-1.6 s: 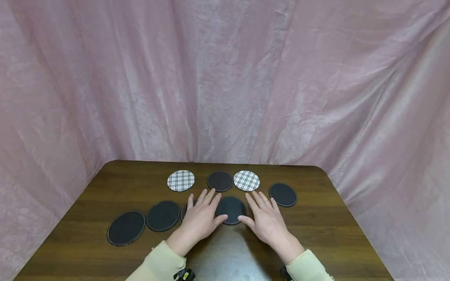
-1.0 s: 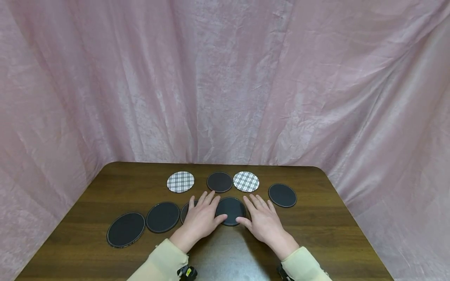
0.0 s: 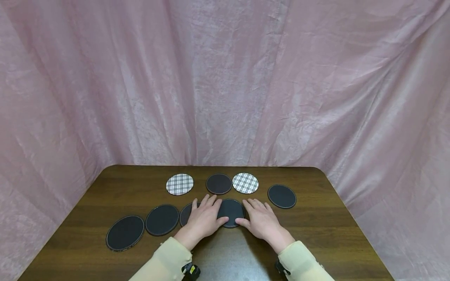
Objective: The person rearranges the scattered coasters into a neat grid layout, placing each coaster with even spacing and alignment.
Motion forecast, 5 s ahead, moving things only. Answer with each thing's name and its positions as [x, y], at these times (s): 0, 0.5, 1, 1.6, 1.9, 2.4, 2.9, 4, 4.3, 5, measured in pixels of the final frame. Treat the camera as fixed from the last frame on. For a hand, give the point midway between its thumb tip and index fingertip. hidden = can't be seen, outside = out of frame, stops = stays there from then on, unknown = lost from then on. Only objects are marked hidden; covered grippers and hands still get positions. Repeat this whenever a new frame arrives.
black round coaster: [229, 213] [229, 213] [230, 214] [234, 217] [236, 219] stops
left hand: [223, 208] [222, 209] [223, 210] [226, 213] [228, 214] [230, 216] stops

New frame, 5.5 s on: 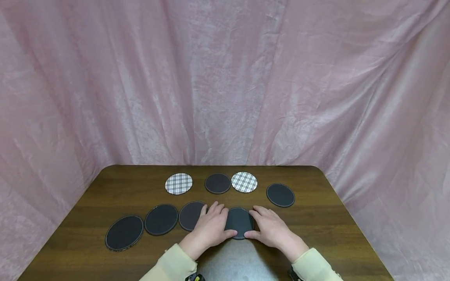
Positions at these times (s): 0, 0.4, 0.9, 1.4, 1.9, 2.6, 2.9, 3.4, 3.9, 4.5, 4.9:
white plaid coaster: [244, 182] [244, 182] [244, 182] [244, 182] [245, 182] [244, 183] [244, 182] [244, 182] [245, 183] [245, 190] [244, 193]
left hand: [230, 221] [227, 213] [225, 195] [233, 182] [233, 183] [220, 184] [220, 182] [232, 181] [234, 184] [234, 191] [233, 195]
right hand: [245, 222] [246, 212] [250, 194] [252, 185] [251, 186] [250, 187] [251, 187] [250, 187] [249, 188] [249, 191] [248, 193]

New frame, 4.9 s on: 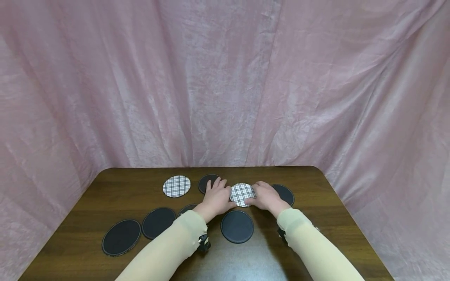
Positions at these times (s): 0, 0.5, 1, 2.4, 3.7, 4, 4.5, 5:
white plaid coaster: [243, 195] [240, 197] [240, 198] [239, 199] [239, 199] [239, 200] [235, 200] [234, 201]
left hand: [231, 197] [230, 199] [229, 200] [228, 198] [227, 200] [227, 201] [223, 201] [222, 202]
right hand: [246, 194] [245, 195] [244, 196] [242, 196] [243, 198] [243, 200] [238, 200] [237, 201]

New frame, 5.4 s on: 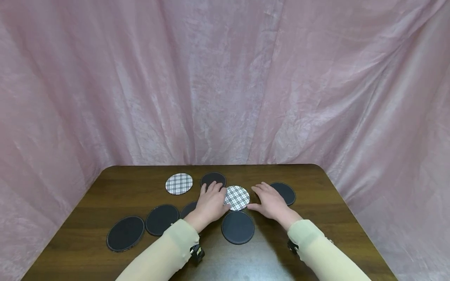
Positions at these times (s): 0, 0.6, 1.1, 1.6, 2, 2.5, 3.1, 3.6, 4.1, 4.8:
left hand: [227, 198] [245, 195] [257, 195] [261, 197] stops
right hand: [248, 196] [270, 196] [278, 197] [278, 196] [277, 195] [280, 198] [284, 199] stops

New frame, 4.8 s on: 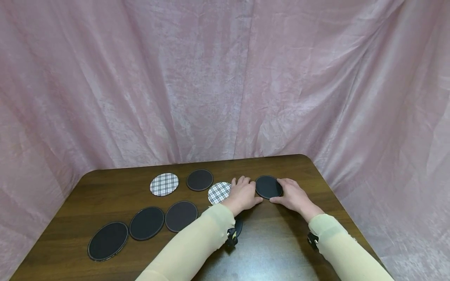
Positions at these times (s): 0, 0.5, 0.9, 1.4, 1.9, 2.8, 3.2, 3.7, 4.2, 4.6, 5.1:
black round coaster: [227, 225] [227, 225] [227, 225] [227, 225] [227, 225] [227, 225] [225, 223] [208, 227] stops
black round coaster: [269, 187] [269, 189] [269, 190] [268, 193] [268, 197] [266, 205] [262, 211] [243, 217] [240, 217] [240, 217] [249, 217]
left hand: [256, 191] [256, 192] [257, 193] [257, 194] [258, 197] [255, 205] [251, 211] [250, 218] [230, 214] [226, 218] [234, 218]
right hand: [271, 189] [272, 190] [271, 192] [269, 195] [269, 198] [267, 208] [263, 215] [262, 213] [254, 211] [246, 219] [253, 218]

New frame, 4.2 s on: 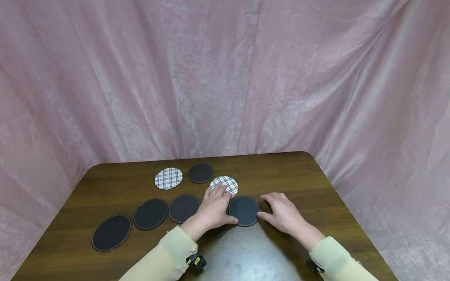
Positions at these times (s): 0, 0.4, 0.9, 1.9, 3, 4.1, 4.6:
black round coaster: [212, 222] [212, 222] [212, 222] [215, 222] [223, 215] [228, 210] [227, 210]
black round coaster: [243, 211] [244, 211] [252, 211] [259, 210] stops
left hand: [233, 208] [230, 212] [238, 212] [213, 220] [223, 215] [228, 211] unknown
right hand: [257, 205] [249, 213] [256, 212] [260, 212] stops

